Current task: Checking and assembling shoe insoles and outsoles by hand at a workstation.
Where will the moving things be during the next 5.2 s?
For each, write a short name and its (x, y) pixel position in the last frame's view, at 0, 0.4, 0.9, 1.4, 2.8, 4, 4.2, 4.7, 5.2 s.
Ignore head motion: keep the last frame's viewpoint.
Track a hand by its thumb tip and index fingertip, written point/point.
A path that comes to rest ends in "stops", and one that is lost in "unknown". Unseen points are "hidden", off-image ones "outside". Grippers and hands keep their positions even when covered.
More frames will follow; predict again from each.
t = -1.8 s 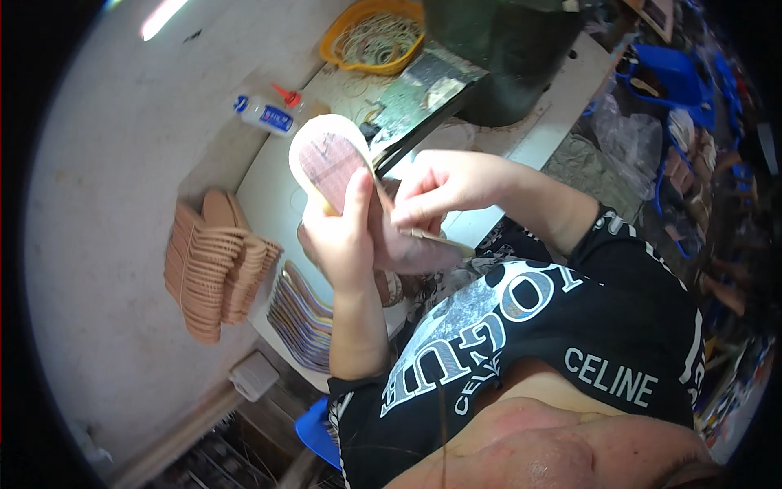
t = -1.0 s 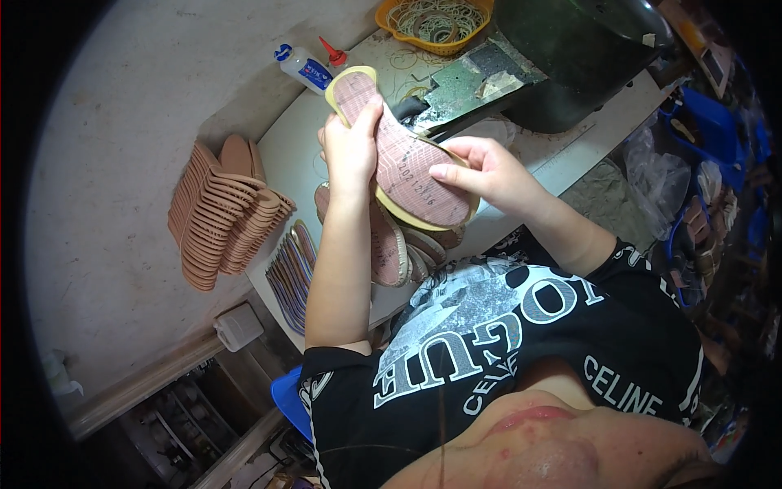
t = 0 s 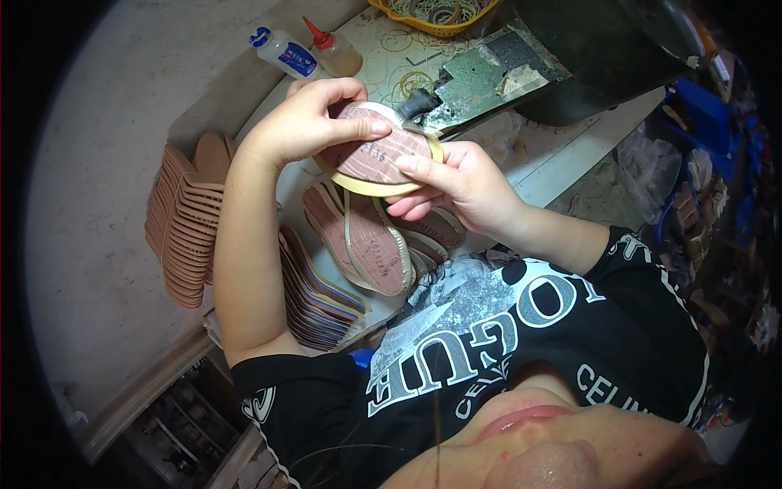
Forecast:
pink insole with gold edge trim: (367, 149) (354, 156) (352, 182) (420, 176) (387, 159) (452, 197) (449, 184) (376, 212) (399, 264)
left hand: (382, 131)/(356, 118) (369, 128)/(343, 135) (361, 129)/(344, 152) (389, 134)/(388, 171) (396, 162)/(380, 132) (393, 132)/(377, 179) (391, 122)/(371, 171) (332, 147)/(358, 153) (371, 187)/(421, 201)
right hand: (410, 157)/(390, 175) (411, 141)/(394, 167) (403, 133)/(390, 149) (416, 157)/(410, 147) (434, 176)/(413, 202) (460, 188)/(453, 202) (498, 195)/(479, 203) (412, 278)/(435, 271) (402, 273)/(420, 288)

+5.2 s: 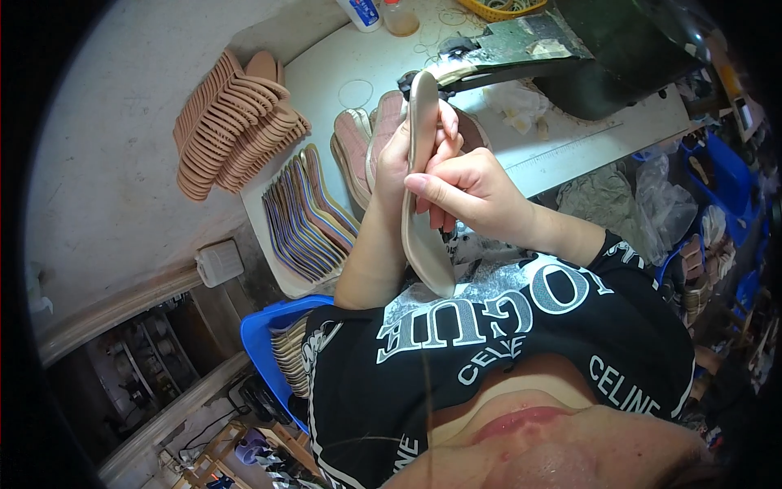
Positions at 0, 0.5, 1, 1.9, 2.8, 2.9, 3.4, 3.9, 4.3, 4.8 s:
pink insole with gold edge trim: (417, 181) (406, 177) (401, 162) (391, 173) (432, 152) (427, 142) (421, 158) (438, 115) (415, 108) (365, 154)
left hand: (410, 106)/(449, 131) (379, 102)/(417, 114) (392, 126)/(383, 122) (359, 134)/(351, 118) (427, 131)/(404, 128) (435, 132)/(410, 130) (405, 124)/(382, 114) (401, 59)/(389, 61) (374, 50)/(367, 63) (352, 188)/(342, 184)
right hand: (418, 188)/(429, 215) (419, 170)/(423, 166) (419, 155)/(418, 151) (395, 174)/(403, 161) (442, 152)/(447, 148) (443, 149)/(452, 146) (443, 158)/(454, 148) (480, 132)/(464, 132) (440, 114)/(424, 110) (400, 158)/(392, 123)

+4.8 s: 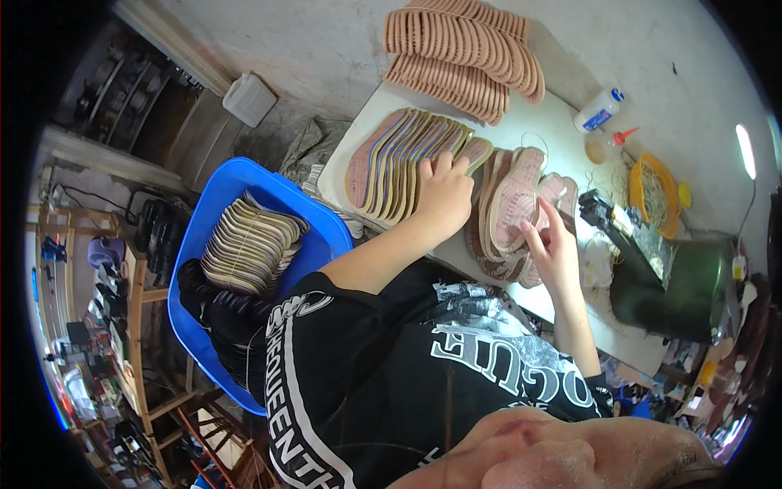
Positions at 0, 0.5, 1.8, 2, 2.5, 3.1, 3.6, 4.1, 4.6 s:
pink insole with gold edge trim: (516, 199) (532, 218) stops
pink insole with gold edge trim: (470, 159) (558, 195) (577, 215) (583, 218) (580, 203) (582, 190) (556, 198) (579, 239) (586, 217)
left hand: (464, 198)/(462, 188) (553, 271)/(550, 258) (607, 185)/(590, 170) (617, 188)/(593, 173) (615, 175)/(595, 152) (600, 193)/(596, 175) (598, 200)/(574, 189) (601, 218)/(573, 215) (602, 185)/(584, 177)
right hand: (527, 228)/(542, 204) (566, 220)/(554, 210) (588, 258)/(579, 244) (603, 257)/(592, 243) (596, 234)/(578, 227) (614, 216)/(591, 208) (616, 219)/(598, 216) (593, 243)/(582, 237) (576, 266)/(560, 261)

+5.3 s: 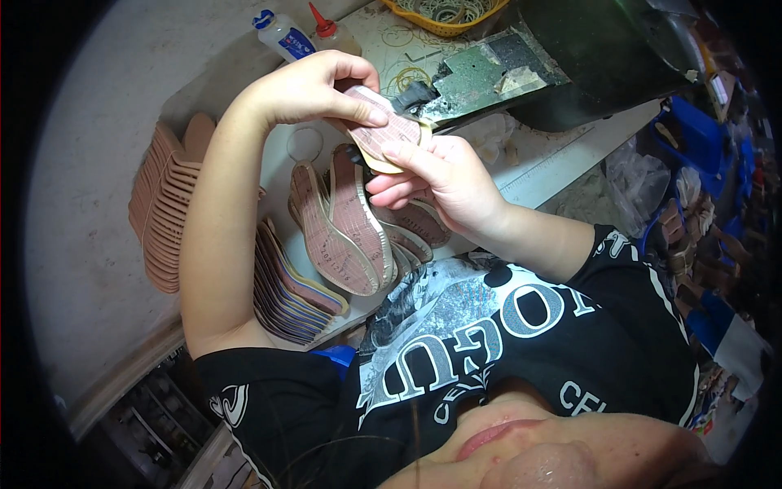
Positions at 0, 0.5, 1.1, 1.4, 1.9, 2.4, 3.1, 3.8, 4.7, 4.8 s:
pink insole with gold edge trim: (373, 122) (347, 139) (345, 203) (434, 183) (389, 148) (352, 231) stops
left hand: (377, 120)/(373, 99) (376, 123)/(352, 128) (369, 125)/(360, 149) (381, 123)/(366, 164) (340, 87)/(330, 126) (315, 269)/(293, 261) (312, 254)/(299, 260) (275, 273)/(271, 283) (363, 209)/(378, 188) (384, 210)/(397, 189)
right hand: (396, 144)/(377, 161) (404, 127)/(383, 153) (398, 112)/(382, 135) (423, 140)/(408, 159) (415, 169)/(400, 182) (346, 280)/(338, 235) (399, 262)/(398, 257) (434, 234)/(432, 235) (420, 219)/(397, 230) (424, 237)/(403, 242)

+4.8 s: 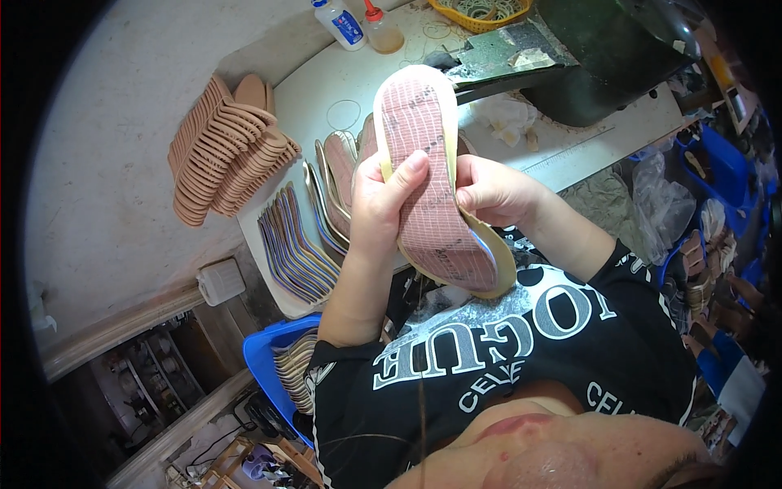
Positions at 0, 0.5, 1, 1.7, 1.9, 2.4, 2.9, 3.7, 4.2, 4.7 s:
pink insole with gold edge trim: (430, 183) (404, 131) (418, 110) (401, 102) (397, 104) (383, 103) (381, 109) (413, 160) (435, 138) (429, 120)
left hand: (412, 157)/(427, 145) (412, 117)/(403, 106) (402, 62)/(390, 72) (408, 99)/(406, 68) (409, 101)/(402, 83) (405, 93)/(388, 94) (408, 97)/(387, 102) (422, 92)/(403, 128) (415, 101)/(398, 128) (396, 77)/(383, 102)
right hand: (447, 188)/(427, 197) (432, 180)/(422, 178) (457, 146)/(440, 143) (423, 116)/(403, 123) (430, 112)/(411, 129) (448, 102)/(424, 127) (450, 102)/(427, 128) (442, 104)/(429, 117) (435, 114)/(429, 121) (456, 172)/(446, 185)

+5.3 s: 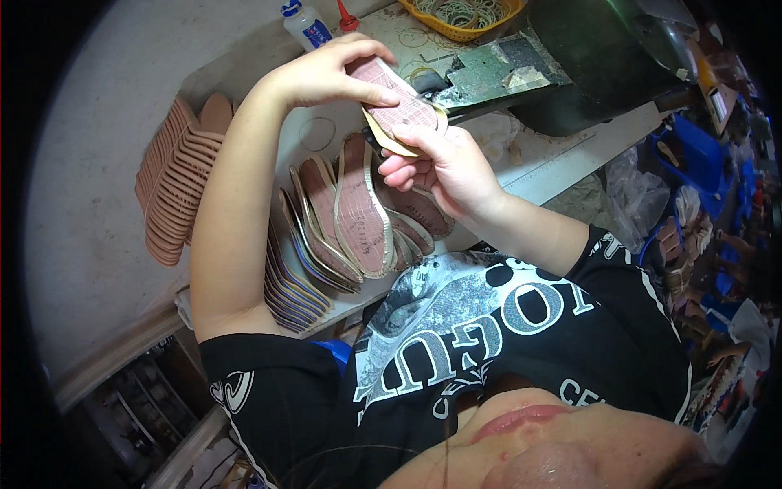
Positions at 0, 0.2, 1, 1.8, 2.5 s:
pink insole with gold edge trim: (389, 100) (382, 105) (356, 177) (449, 159) (357, 196)
left hand: (387, 91)/(377, 55) (393, 106)/(373, 92) (394, 126)/(375, 144) (410, 97)/(376, 145) (297, 177)/(342, 150)
right hand: (410, 127)/(391, 145) (413, 122)/(392, 142) (426, 105)/(407, 132) (484, 157)/(465, 172) (398, 183)/(370, 201)

